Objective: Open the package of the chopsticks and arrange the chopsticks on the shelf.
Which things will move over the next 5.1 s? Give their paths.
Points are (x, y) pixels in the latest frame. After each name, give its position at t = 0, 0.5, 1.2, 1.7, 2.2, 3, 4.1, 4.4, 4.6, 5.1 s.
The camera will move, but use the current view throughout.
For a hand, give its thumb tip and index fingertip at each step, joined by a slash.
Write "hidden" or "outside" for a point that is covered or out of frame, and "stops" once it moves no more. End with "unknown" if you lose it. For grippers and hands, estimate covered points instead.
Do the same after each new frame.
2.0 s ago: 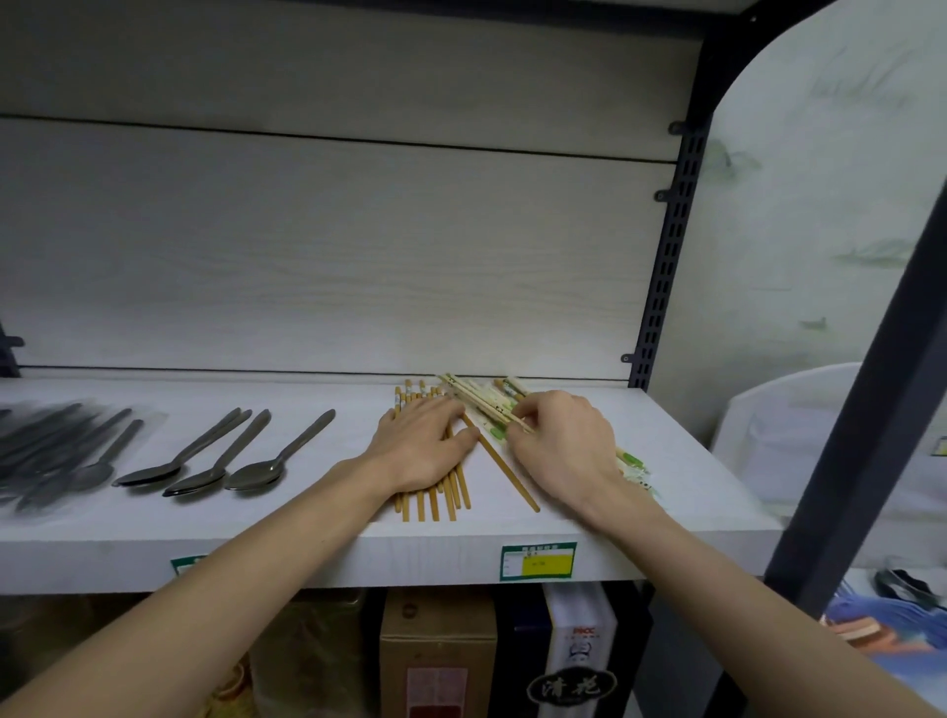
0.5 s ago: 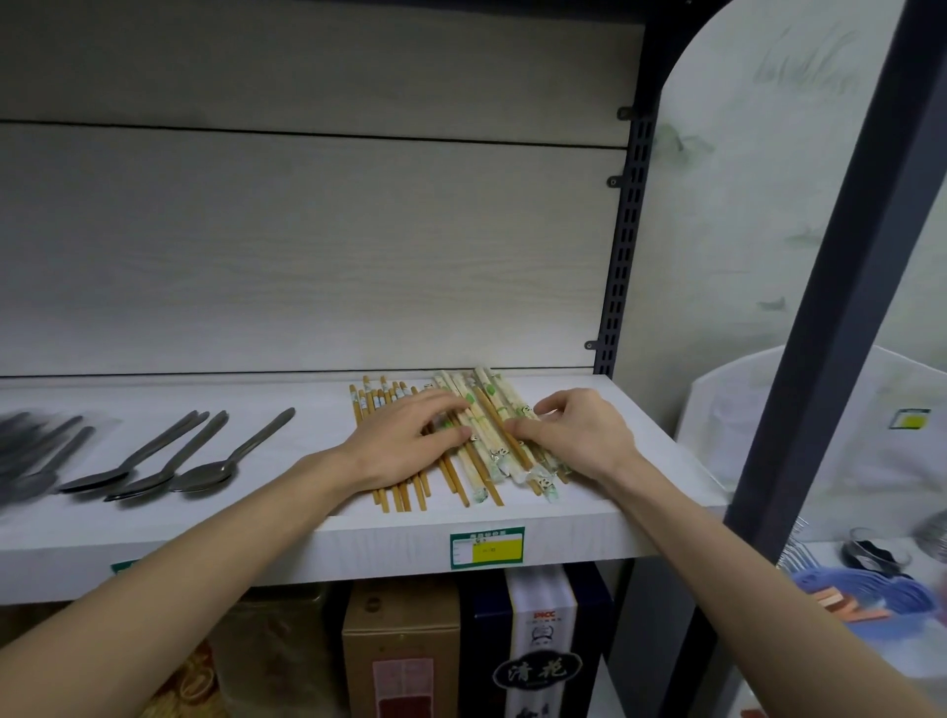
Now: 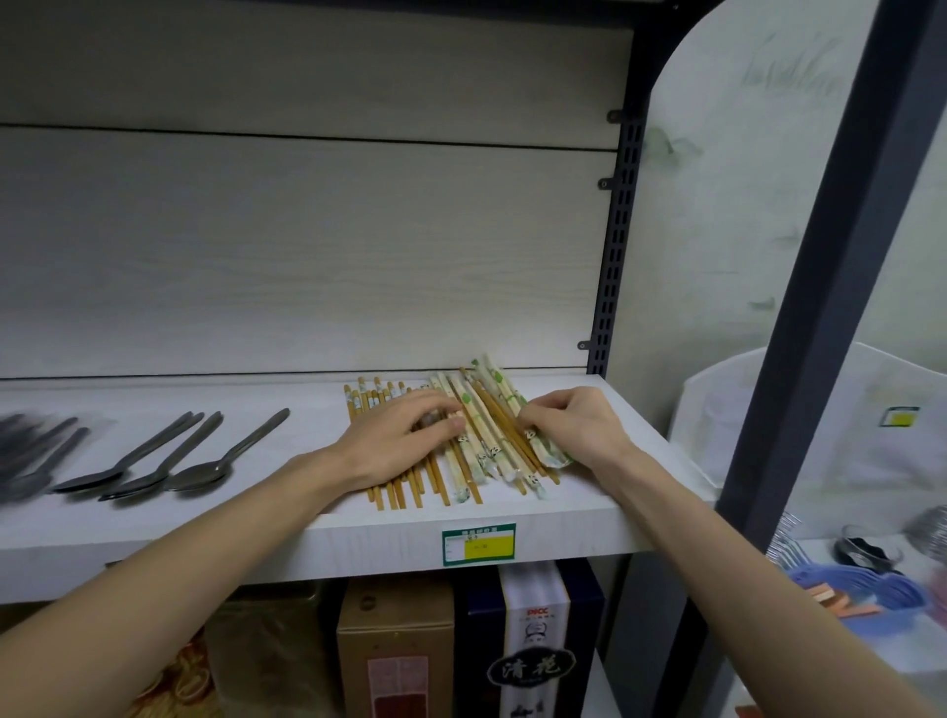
bunch of wrapped chopsticks: (503, 425) (502, 429) (495, 429) (495, 428) (495, 427) (523, 427) stops
left hand: (462, 418)/(465, 403) (435, 411)/(444, 410) (437, 416)/(450, 418) (443, 431)/(451, 414) (450, 432)/(455, 401) (462, 443)/(473, 411) (442, 435)/(447, 415) (439, 441)/(442, 414) (441, 439)/(441, 416) (435, 437)/(431, 420)
right hand: (516, 418)/(517, 423) (542, 417)/(552, 399) (475, 414)/(496, 418) (465, 436)/(488, 448) (451, 433)/(495, 451) (582, 391)/(588, 415) (463, 447)/(495, 453) (463, 449)/(493, 467) (464, 448)/(492, 468) (472, 452)/(496, 461)

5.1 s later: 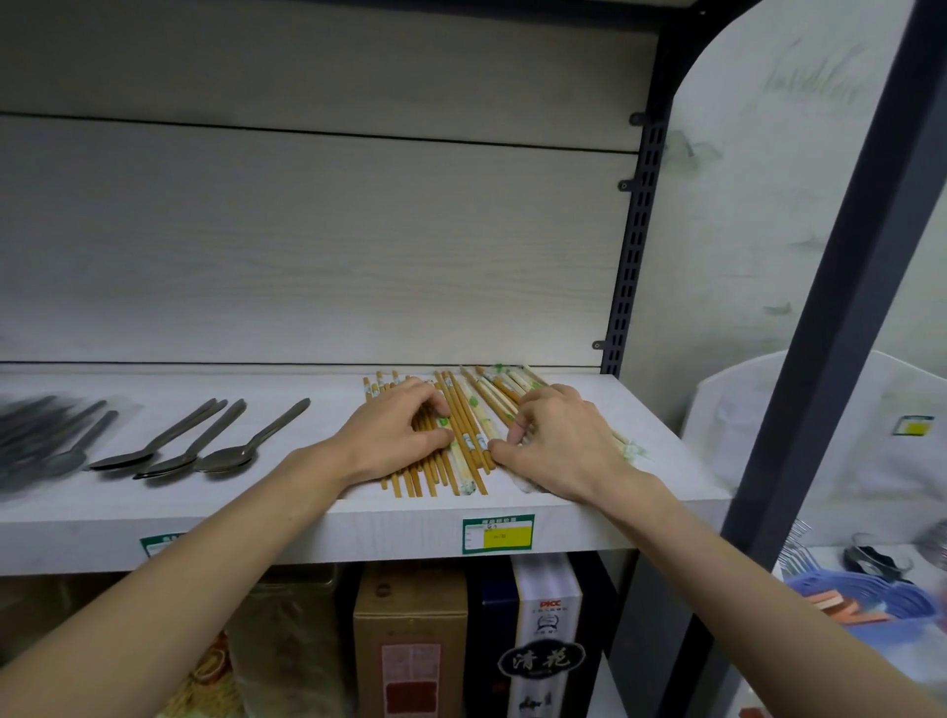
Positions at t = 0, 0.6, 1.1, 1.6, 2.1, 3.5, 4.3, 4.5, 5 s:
bunch of bare wooden chopsticks: (417, 440) (411, 439) (411, 438) (413, 439) (419, 439) (450, 438) (446, 437) (444, 436) (434, 432)
bunch of wrapped chopsticks: (539, 422) (545, 422) (552, 417) (560, 419) (554, 404) (576, 424) (567, 417) stops
wrapped chopstick pair: hidden hidden hidden hidden hidden (515, 445) (504, 435) (502, 434) (494, 435)
left hand: (453, 430)/(449, 413) (404, 397)/(412, 390) (411, 402)/(406, 388) (414, 404)/(410, 393) (436, 404)/(426, 391) (512, 403)/(502, 403) (513, 405)/(476, 422) (505, 407)/(469, 415) (492, 402)/(463, 405)
right hand: (491, 445)/(514, 454) (468, 438)/(480, 449) (442, 449)/(475, 449) (443, 429)/(474, 426) (559, 387)/(582, 411) (587, 412)/(622, 436) (524, 441)/(525, 450) (509, 445)/(529, 455) (503, 441)/(540, 462)

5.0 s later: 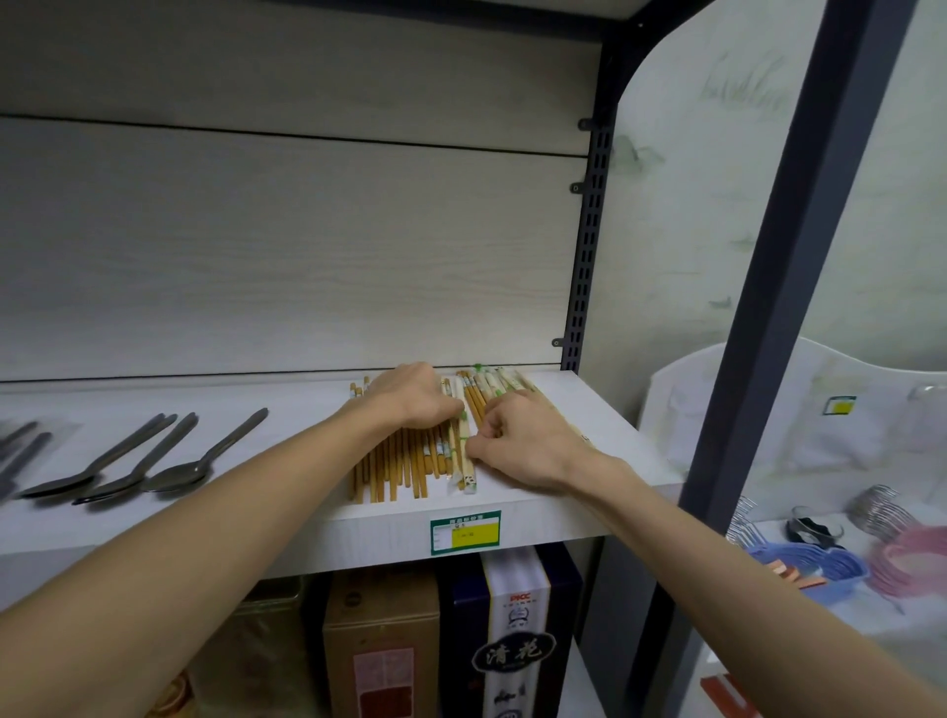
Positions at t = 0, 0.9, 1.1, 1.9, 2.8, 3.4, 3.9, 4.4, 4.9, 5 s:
bunch of wrapped chopsticks: (530, 415) (530, 415) (530, 415) (521, 414) (549, 427) (544, 423) (540, 423) stops
wrapped chopstick pair: (459, 435) (429, 390) (421, 386) (415, 396) (542, 410) hidden hidden hidden hidden hidden
left hand: (456, 402)/(427, 408) (433, 372)/(434, 373) (429, 373)/(433, 376) (426, 379)/(423, 387) (537, 389)/(527, 384) (532, 395)/(519, 407) (521, 405)/(507, 386) (522, 407)/(516, 382) (510, 409)/(493, 406) (513, 409)/(501, 393)
right hand: (467, 442)/(505, 460) (454, 441)/(493, 460) (470, 433)/(498, 452) (447, 432)/(483, 447) (566, 412)/(562, 422) (556, 415)/(553, 411) (562, 413)/(549, 414) (565, 416)/(545, 406) (550, 417)/(537, 405) (549, 419)/(537, 405)

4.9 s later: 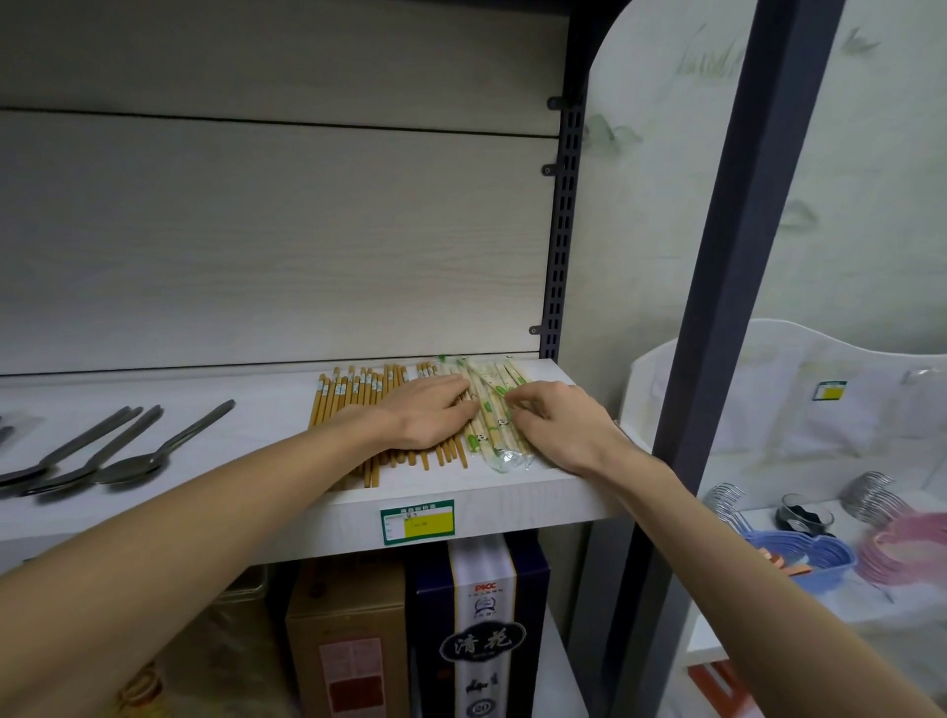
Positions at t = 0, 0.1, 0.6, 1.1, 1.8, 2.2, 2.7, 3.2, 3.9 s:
bunch of wrapped chopsticks: (500, 413) (500, 413) (502, 414) (505, 413) (508, 411) (508, 412) (504, 413) (500, 413) (477, 415)
left hand: (478, 398)/(464, 395) (480, 397)/(472, 382) (498, 398)/(488, 373) (516, 407)/(494, 403) (535, 410)/(523, 383) (530, 411)/(519, 383) (525, 415)/(517, 385) (523, 414)/(524, 389) (397, 389)/(403, 365)
right hand: (516, 405)/(505, 393) (514, 407)/(505, 393) (521, 405)/(520, 391) (545, 403)/(537, 413) (557, 398)/(543, 404) (551, 394)/(537, 387) (545, 408)/(525, 388) (541, 405)/(539, 416) (433, 397)/(430, 392)

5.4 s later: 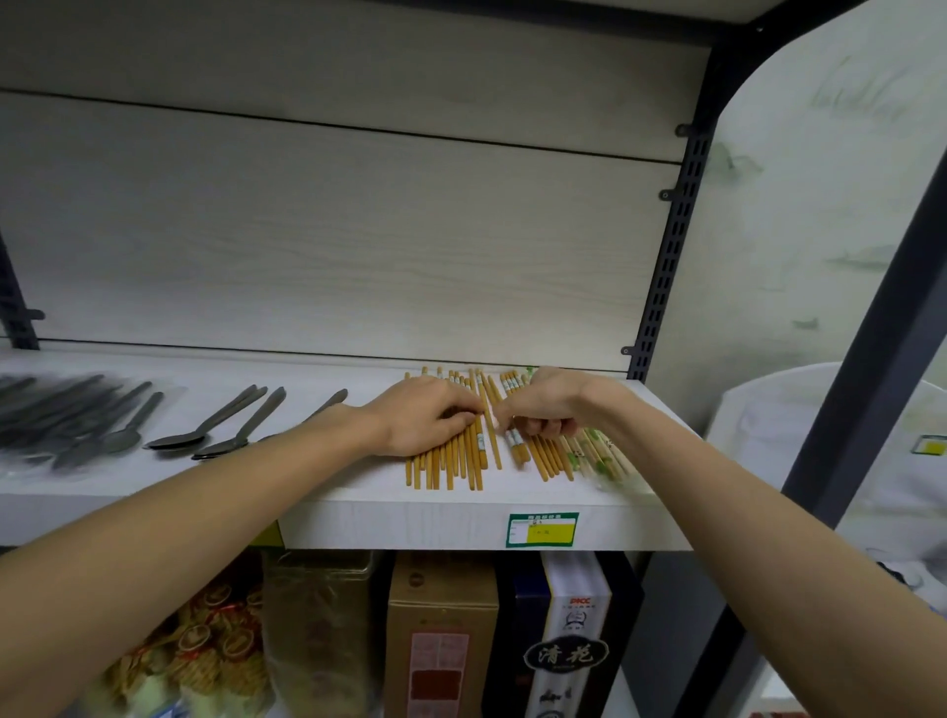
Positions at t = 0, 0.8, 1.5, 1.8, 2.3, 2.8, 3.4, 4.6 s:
bunch of bare wooden chopsticks: (462, 432) (450, 431) (450, 431) (450, 431) (450, 431) (450, 431) (450, 431) (424, 432)
banded wooden chopstick pair: (507, 423) (495, 442) (512, 350) (446, 293) (375, 428) (372, 431) (372, 431) hidden
banded wooden chopstick pair: hidden (533, 413) (594, 341) (546, 319) (526, 336) (510, 327) (426, 369) hidden
left hand: (474, 413)/(491, 417) (495, 427)/(509, 429) (522, 359)/(527, 354) (453, 281)/(449, 274) (401, 398)/(382, 395) (475, 357)/(479, 297) (446, 362)/(432, 359) (401, 410)/(390, 417)
right hand: (504, 429)/(522, 422) (527, 409)/(560, 419) (601, 361)/(588, 376) (583, 333)/(571, 340) (567, 345)/(556, 357) (548, 329)/(537, 344) (534, 324)/(533, 332) (413, 415)/(410, 415)

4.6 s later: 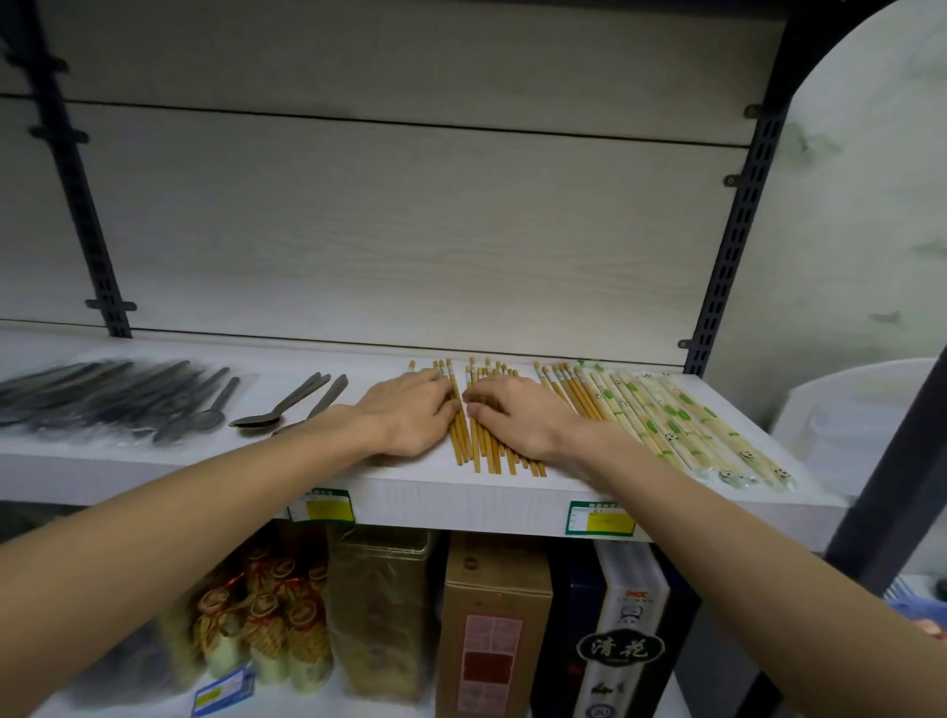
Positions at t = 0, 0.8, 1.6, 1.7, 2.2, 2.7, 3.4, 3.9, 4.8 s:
bunch of bare wooden chopsticks: (481, 420) (510, 420) (534, 419) (536, 419) (533, 422) (536, 430) (535, 437) (536, 433) (551, 428)
left hand: (459, 398)/(446, 406) (508, 392)/(500, 380) (552, 412)/(530, 382) (559, 408)/(533, 388) (557, 407)/(531, 378) (542, 376)/(525, 359) (544, 380)/(529, 367) (548, 393)/(532, 369) (585, 400)/(551, 371)
right hand: (470, 403)/(465, 403) (533, 387)/(540, 393) (561, 393)/(566, 391) (568, 392)/(571, 391) (570, 402)/(581, 425) (555, 375)/(556, 360) (548, 380)/(550, 388) (558, 388)/(556, 386) (653, 389)/(661, 398)

